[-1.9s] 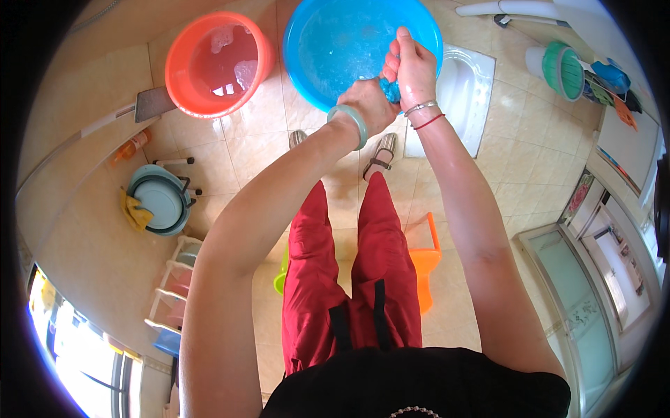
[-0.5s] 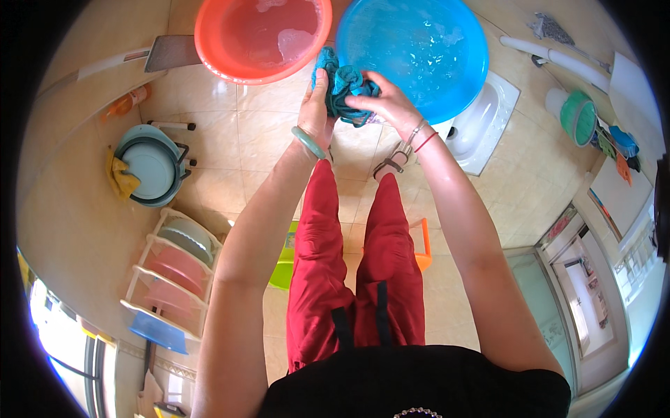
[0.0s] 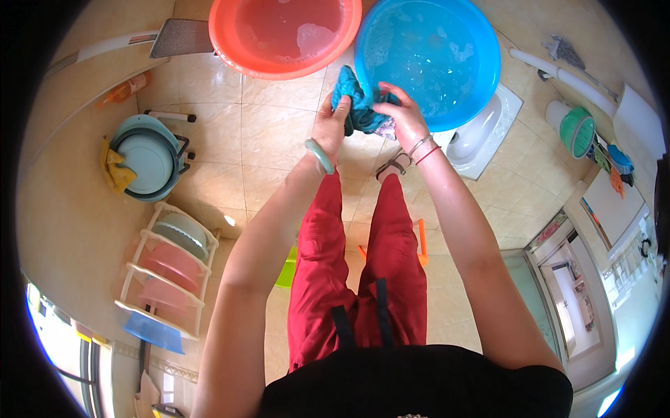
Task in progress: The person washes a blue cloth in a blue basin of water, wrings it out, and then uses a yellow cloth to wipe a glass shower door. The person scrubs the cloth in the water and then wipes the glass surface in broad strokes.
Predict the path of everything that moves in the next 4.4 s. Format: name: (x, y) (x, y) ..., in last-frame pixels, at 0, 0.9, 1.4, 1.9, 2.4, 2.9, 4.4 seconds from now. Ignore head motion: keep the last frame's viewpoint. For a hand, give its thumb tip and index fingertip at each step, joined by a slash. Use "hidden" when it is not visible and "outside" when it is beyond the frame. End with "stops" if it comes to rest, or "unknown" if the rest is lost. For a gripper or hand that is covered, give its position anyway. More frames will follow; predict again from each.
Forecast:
yellow and beige towel: (116, 169) (116, 169) (116, 169) (116, 169) (116, 169) (116, 169) (420, 106)
left hand: (345, 95)/(347, 89) (366, 101)/(360, 85) (350, 87)/(360, 81) (215, 159)/(236, 111) (130, 222)/(125, 199) (112, 197)/(110, 181) (393, 107)/(405, 99)
right hand: (376, 103)/(379, 83) (376, 94)/(381, 92) (426, 89)/(401, 83) (383, 74)/(318, 64) (129, 159)/(124, 162) (102, 157)/(105, 157) (462, 151)/(439, 132)

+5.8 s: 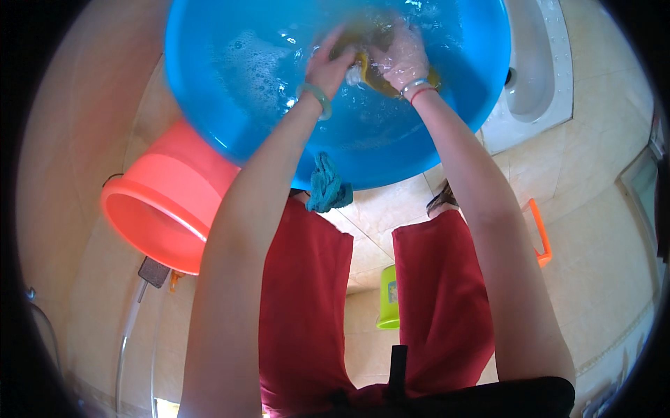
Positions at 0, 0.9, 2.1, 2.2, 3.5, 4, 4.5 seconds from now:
yellow and beige towel: (374, 61) (359, 102) (420, 152) (424, 160) outside outside hidden
left hand: (351, 45)/(346, 23) (329, 49)/(345, 63) (370, 93)/(440, 100) (376, 100)/(447, 105) unknown
right hand: (371, 46)/(379, 17) (347, 63)/(360, 68) (441, 105)/(441, 56) (452, 102)/(438, 54) unknown

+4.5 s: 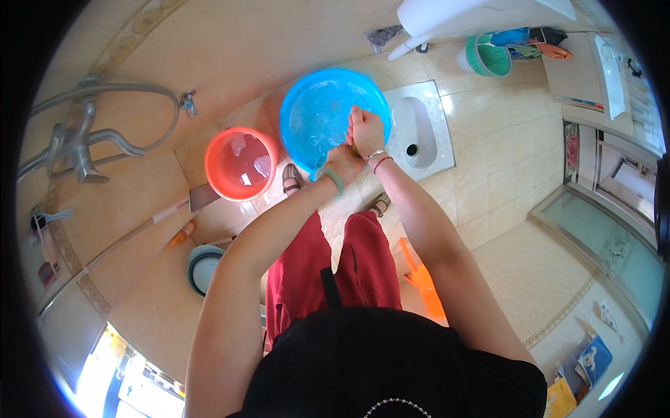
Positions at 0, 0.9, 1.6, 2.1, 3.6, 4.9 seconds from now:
yellow and beige towel: (355, 150) hidden (586, 192) (612, 287) (633, 291) (640, 301)
left hand: (372, 158)/(363, 157) (386, 163)/(370, 153) (589, 161)/(578, 156) (628, 282)/(623, 274) (638, 292)/(638, 295) (639, 300)/(639, 306)
right hand: (353, 104)/(348, 125) (378, 106)/(367, 120) (598, 223)/(615, 187) (612, 294)/(613, 286) (634, 291)/(637, 297) (641, 301)/(643, 308)

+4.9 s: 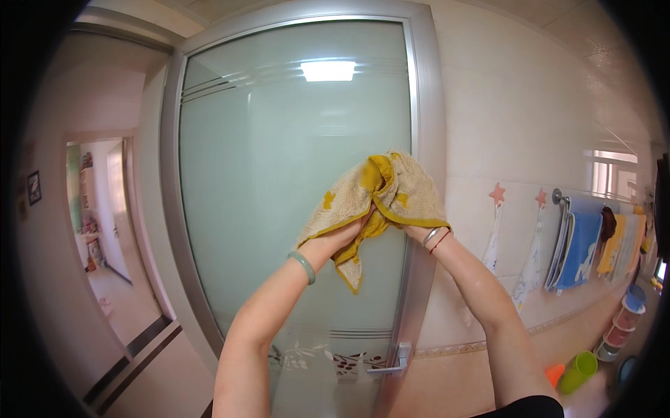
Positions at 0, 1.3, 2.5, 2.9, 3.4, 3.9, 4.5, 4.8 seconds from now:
yellow and beige towel: (375, 199) (254, 61) (332, 232) (325, 183) (297, 78) (306, 84) (329, 190) (342, 287)
left hand: (377, 206)/(372, 182) (248, 62)/(247, 62) (307, 221)/(323, 208) (297, 182)/(315, 174) (301, 60)/(295, 59) (304, 55)/(297, 53) (319, 200)/(313, 181) (331, 294)/(330, 278)
right hand: (380, 197)/(386, 163) (256, 69)/(257, 45) (361, 215)/(346, 204) (348, 185)/(337, 159) (330, 57)/(331, 39) (328, 59)/(328, 41) (344, 196)/(344, 173) (331, 286)/(338, 268)

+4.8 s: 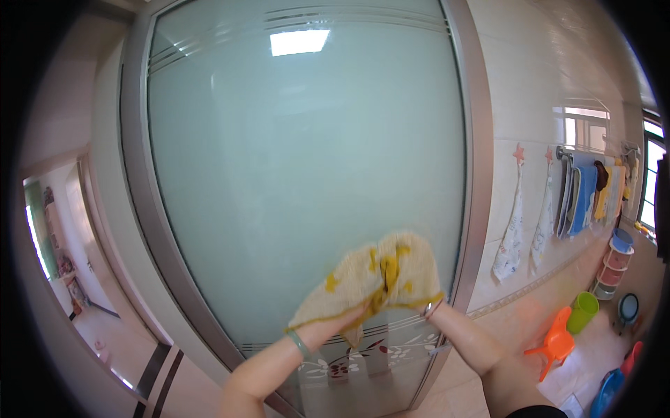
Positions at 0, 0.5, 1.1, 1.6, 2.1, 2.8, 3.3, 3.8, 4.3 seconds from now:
yellow and beige towel: (379, 280) (401, 247) (397, 54) (367, 34) (306, 30) (227, 44) (204, 81) (187, 117) (198, 192)
left hand: (362, 290)/(354, 272) (388, 259)/(384, 243) (407, 50)/(402, 45) (383, 3)/outside outside (215, 21)/(209, 27) (186, 48)/(185, 51) (182, 111)/(184, 103) (201, 205)/(196, 186)
right hand: (376, 283)/(375, 259) (407, 235)/(404, 224) (404, 46)/(409, 27) (384, 10)/outside (327, 9)/outside (243, 17)/(242, 2) (209, 37)/(206, 21) (196, 83)/(194, 63) (207, 190)/(199, 167)

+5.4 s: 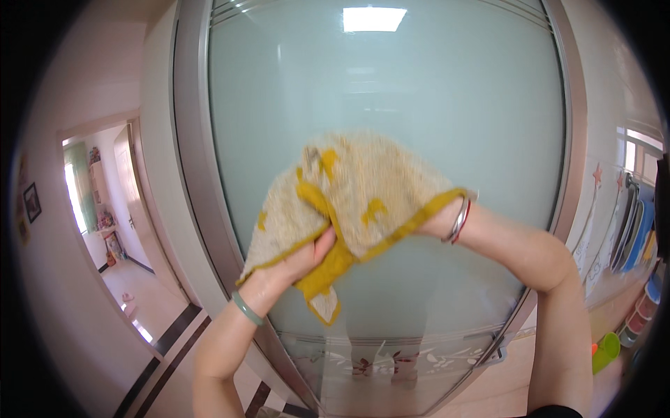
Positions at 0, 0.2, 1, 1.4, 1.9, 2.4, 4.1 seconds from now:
yellow and beige towel: (335, 207) (341, 125) (345, 27) (404, 47) (446, 99) (455, 185) (535, 167)
left hand: (348, 222)/(343, 192) (342, 141)/(336, 130) outside (427, 8)/(397, 16) (459, 95)/(434, 93) (439, 199)/(448, 179) (550, 129)/(525, 95)
right hand: (370, 218)/(343, 175) (380, 130)/(361, 106) outside (441, 17)/outside (465, 85)/(467, 53) (472, 187)/(478, 165) (547, 107)/(545, 86)

